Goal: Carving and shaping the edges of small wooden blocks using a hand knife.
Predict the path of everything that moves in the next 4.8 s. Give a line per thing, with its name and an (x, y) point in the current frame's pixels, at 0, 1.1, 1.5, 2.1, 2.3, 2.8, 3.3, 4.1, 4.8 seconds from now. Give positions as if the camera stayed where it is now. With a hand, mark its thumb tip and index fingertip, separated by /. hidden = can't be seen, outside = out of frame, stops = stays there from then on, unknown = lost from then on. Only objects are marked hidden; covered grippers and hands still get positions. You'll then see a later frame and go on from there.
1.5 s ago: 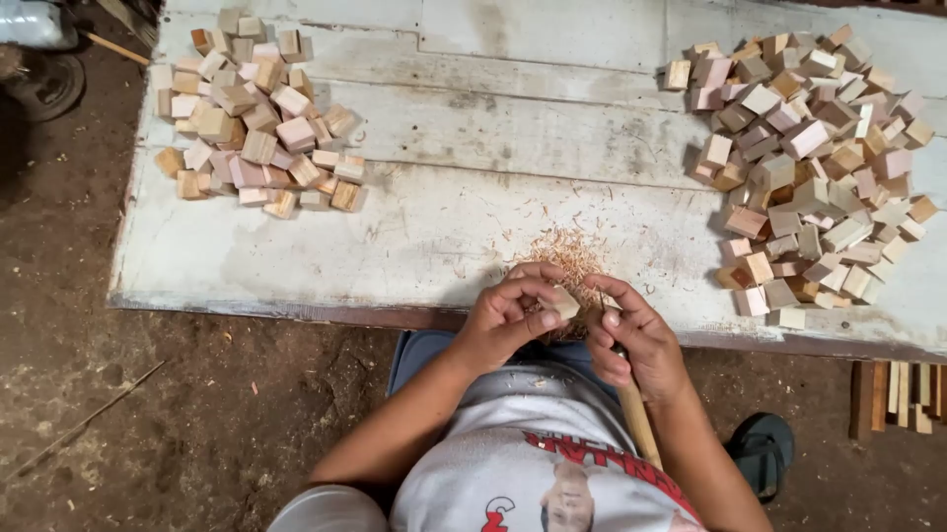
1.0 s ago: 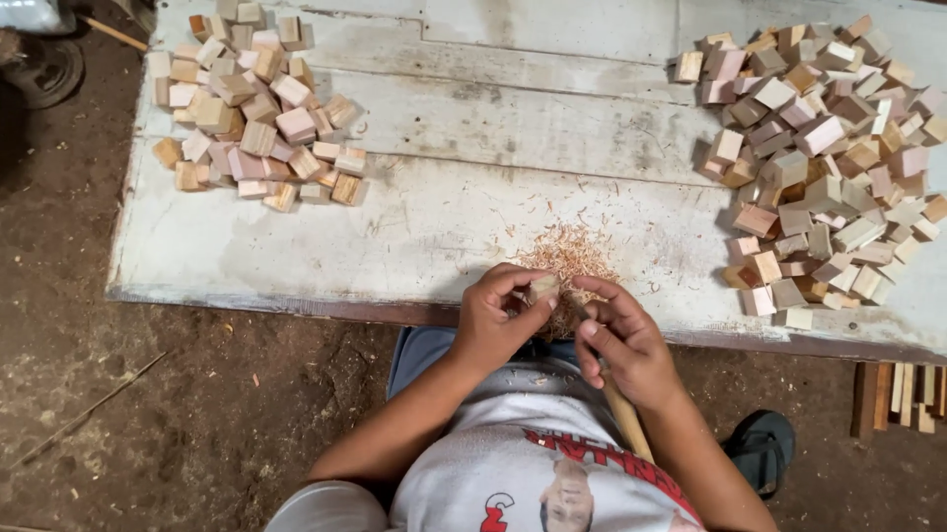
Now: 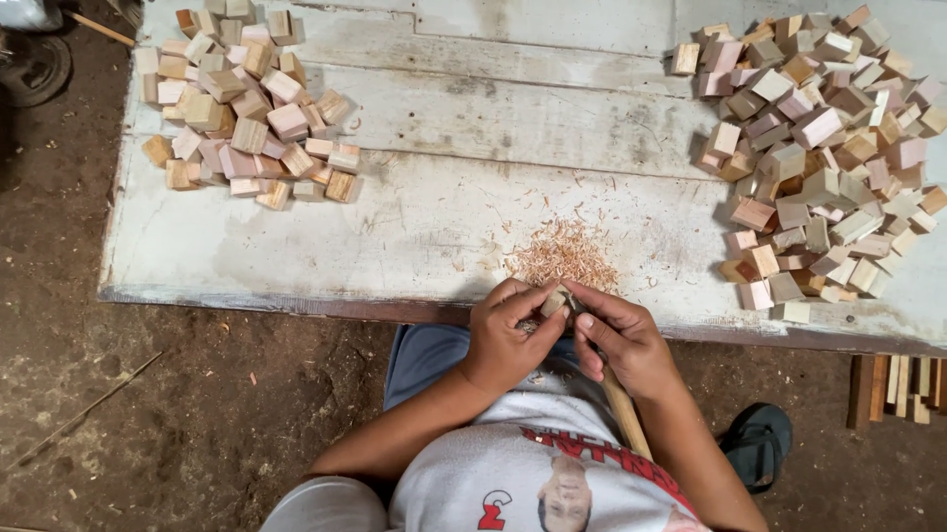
right hand: (584, 318)/(570, 284) (581, 326)/(567, 292) (576, 324)/(560, 294) (576, 333)/(562, 291) (574, 334)/(560, 299) (575, 331)/(563, 299) (582, 324)/(567, 298) stops

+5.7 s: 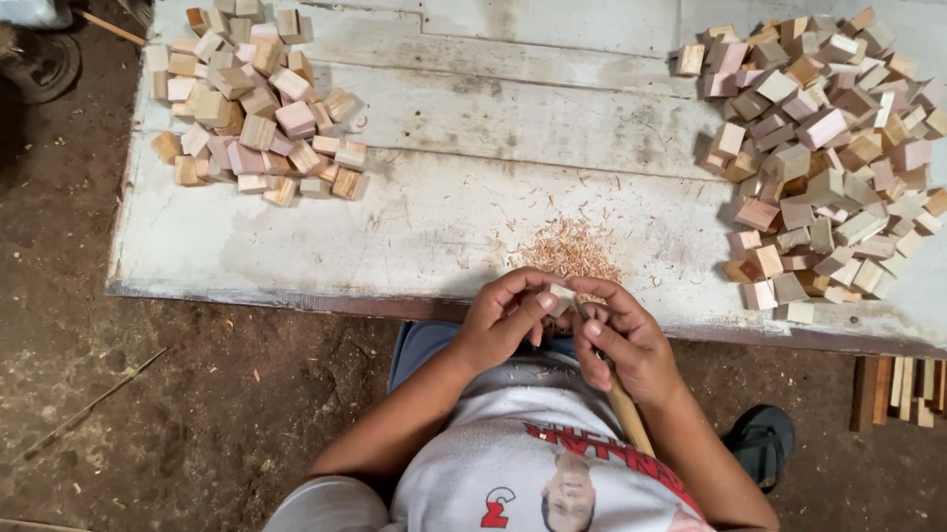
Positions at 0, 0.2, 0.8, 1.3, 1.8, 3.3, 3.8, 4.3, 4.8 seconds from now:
carving knife with long wooden handle: (623, 403) (623, 404) (626, 407) (620, 408) (619, 408) (434, 226) (470, 226) (690, 421) (712, 428)
small grey-beige wooden block: (561, 297) (564, 299) (561, 311) (562, 304) (559, 302) (263, 128) (265, 107) (266, 86) (266, 86)
small pale peach wooden block: (690, 59) (690, 59) (690, 59) (690, 59) (690, 59) (690, 59) (690, 59) (690, 59) (676, 131)
left hand: (551, 295)/(563, 276) (566, 310)/(565, 286) (574, 326)/(565, 299) (568, 319)/(559, 294) (562, 316)/(554, 294) (292, 142)/(282, 129) (237, 122)/(184, 95) (666, 80)/(664, 35) (667, 145)/(686, 108)
right hand: (589, 323)/(575, 282) (587, 326)/(573, 290) (590, 322)/(578, 297) (585, 330)/(573, 296) (581, 327)/(569, 298) (326, 109)/(326, 88) (358, 104)/(350, 81) (697, 331)/(681, 297) (706, 345)/(689, 317)

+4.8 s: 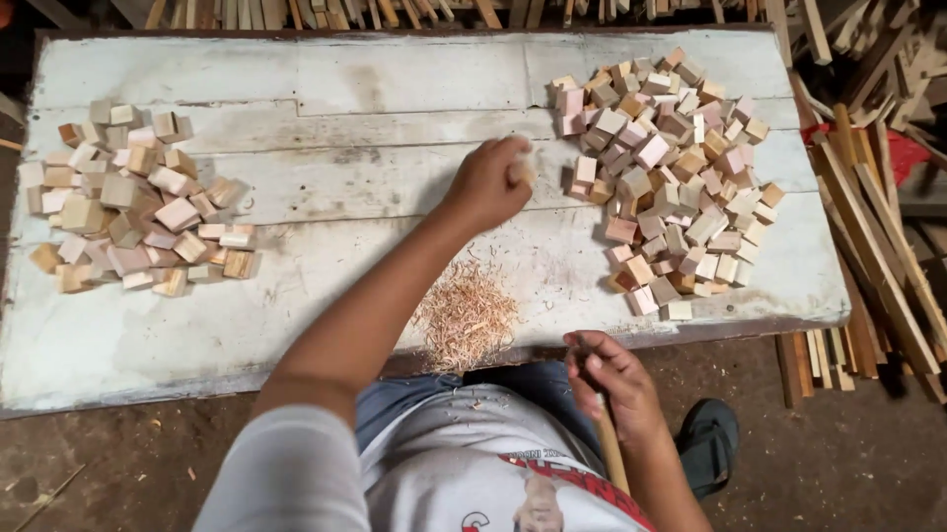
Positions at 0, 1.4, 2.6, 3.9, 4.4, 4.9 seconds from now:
carving knife with long wooden handle: (608, 440) (550, 452) (535, 444) (541, 448) (542, 443) (534, 446)
small pale peach wooden block: (519, 173) (460, 372) (461, 355) stops
left hand: (518, 184)/(526, 150) (479, 374)/(463, 368) (470, 366)/(457, 346) (472, 369)/(463, 342) stops
right hand: (588, 362)/(571, 337) (506, 376)/(489, 343) (490, 377)/(472, 347) (497, 376)/(480, 348) (502, 369)/(485, 341) (491, 377)/(475, 339)

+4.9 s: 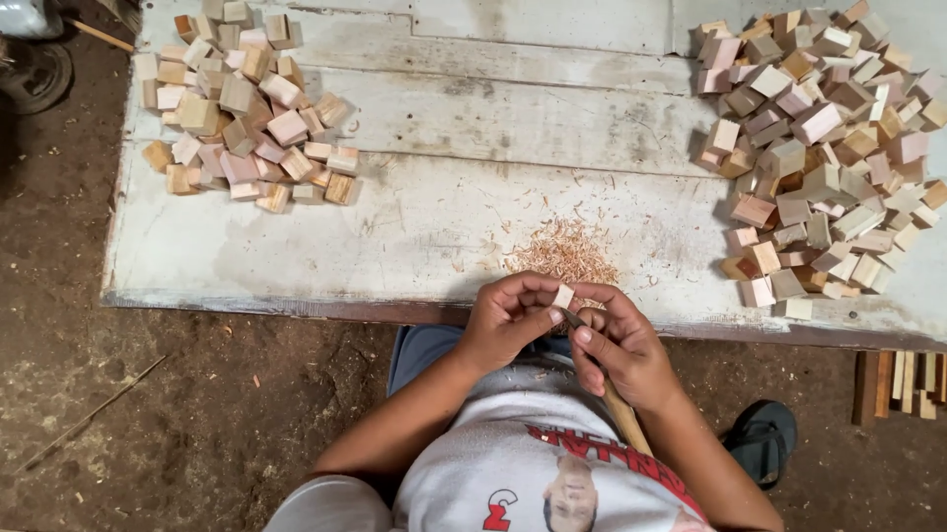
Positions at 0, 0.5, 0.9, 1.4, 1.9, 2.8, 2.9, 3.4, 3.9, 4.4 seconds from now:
carving knife with long wooden handle: (618, 405) (628, 406) (626, 405) (620, 405) (617, 406) (623, 405) (620, 405) (616, 406) (633, 406) (639, 405)
small pale peach wooden block: (562, 297) (563, 302) (543, 290) (558, 299) (556, 302) (554, 297) (549, 303) (554, 298) (569, 315) (551, 304)
left hand: (562, 314)/(561, 283) (561, 316)/(564, 289) (550, 293)/(560, 271) (561, 310)/(558, 281) (553, 318)/(547, 293) (558, 303)/(558, 278) (564, 320)/(560, 285) (562, 320)/(551, 287) (571, 339)/(566, 305) (541, 293)/(560, 278)
right hand: (582, 329)/(572, 288) (594, 318)/(580, 292) (595, 329)/(577, 288) (589, 331)/(574, 289) (580, 331)/(566, 295) (596, 323)/(583, 290) (590, 327)/(575, 296) (579, 334)/(564, 282) (604, 316)/(586, 286) (611, 306)/(594, 269)

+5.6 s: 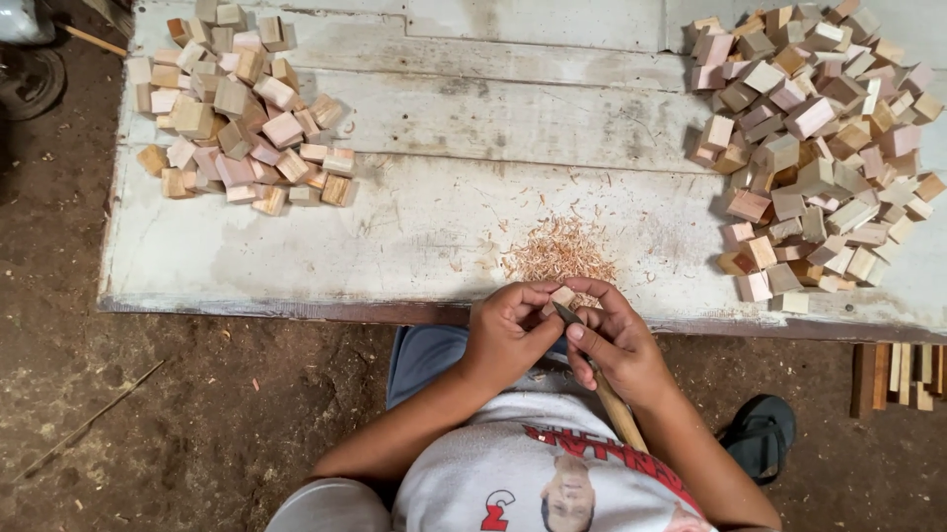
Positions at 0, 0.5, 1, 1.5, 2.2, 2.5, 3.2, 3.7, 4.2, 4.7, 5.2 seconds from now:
carving knife with long wooden handle: (613, 399) (618, 399) (619, 400) (614, 402) (613, 404) (633, 398) (612, 404) (625, 403) stops
small pale peach wooden block: (562, 297) (553, 302) (555, 304) (543, 296) (549, 304) (560, 330) (551, 291) (555, 306) (555, 301) (555, 295) (556, 316)
left hand: (559, 315)/(552, 305) (563, 312)/(546, 304) (561, 316)/(545, 305) (547, 308)/(539, 285) (554, 320)/(544, 293) (565, 350)/(561, 316) (550, 311)/(548, 280) (556, 325)/(553, 289) (551, 319)/(545, 293) (557, 314)/(555, 286) (556, 328)/(559, 299)
right hand: (574, 328)/(568, 284) (580, 319)/(566, 287) (586, 318)/(570, 289) (579, 330)/(566, 285) (578, 329)/(562, 297) (606, 297)/(597, 271) (572, 326)/(559, 278) (585, 303)/(571, 278) (579, 312)/(565, 287) (582, 320)/(567, 280) (586, 302)/(572, 279)

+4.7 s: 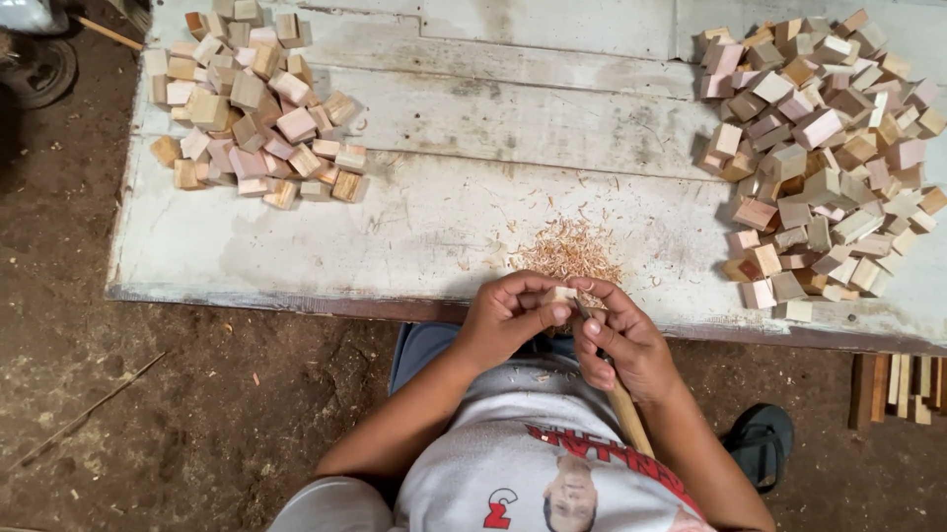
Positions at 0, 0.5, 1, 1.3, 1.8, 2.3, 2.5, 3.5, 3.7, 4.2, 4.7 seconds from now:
carving knife with long wooden handle: (624, 405) (629, 406) (625, 404) (620, 401) (619, 403) (630, 402) (623, 401) (423, 230) (442, 228) (681, 395) (724, 436)
small pale peach wooden block: (562, 296) (564, 316) (556, 286) (563, 289) (563, 288) (564, 303) (557, 304) (214, 133) hidden hidden hidden
small pinkish wooden block: (725, 139) (725, 139) (725, 139) (725, 139) (725, 139) (725, 139) (725, 139) (725, 139) (725, 139) (725, 139) (675, 129)
left hand: (564, 314)/(562, 287) (563, 328)/(567, 300) (555, 290)/(559, 271) (556, 302)/(557, 276) (563, 303)/(563, 277) (558, 309)/(563, 280) (548, 306)/(554, 284) (272, 140)/(215, 116) (253, 142)/(155, 115) (661, 174)/(670, 135) (682, 147)/(681, 124)
right hand: (589, 321)/(575, 282) (593, 304)/(579, 281) (592, 318)/(575, 267) (583, 318)/(570, 277) (580, 316)/(568, 275) (599, 303)/(587, 277) (587, 303)/(573, 276) (296, 110)/(296, 87) (315, 111)/(307, 85) (694, 296)/(678, 265) (735, 335)/(712, 304)

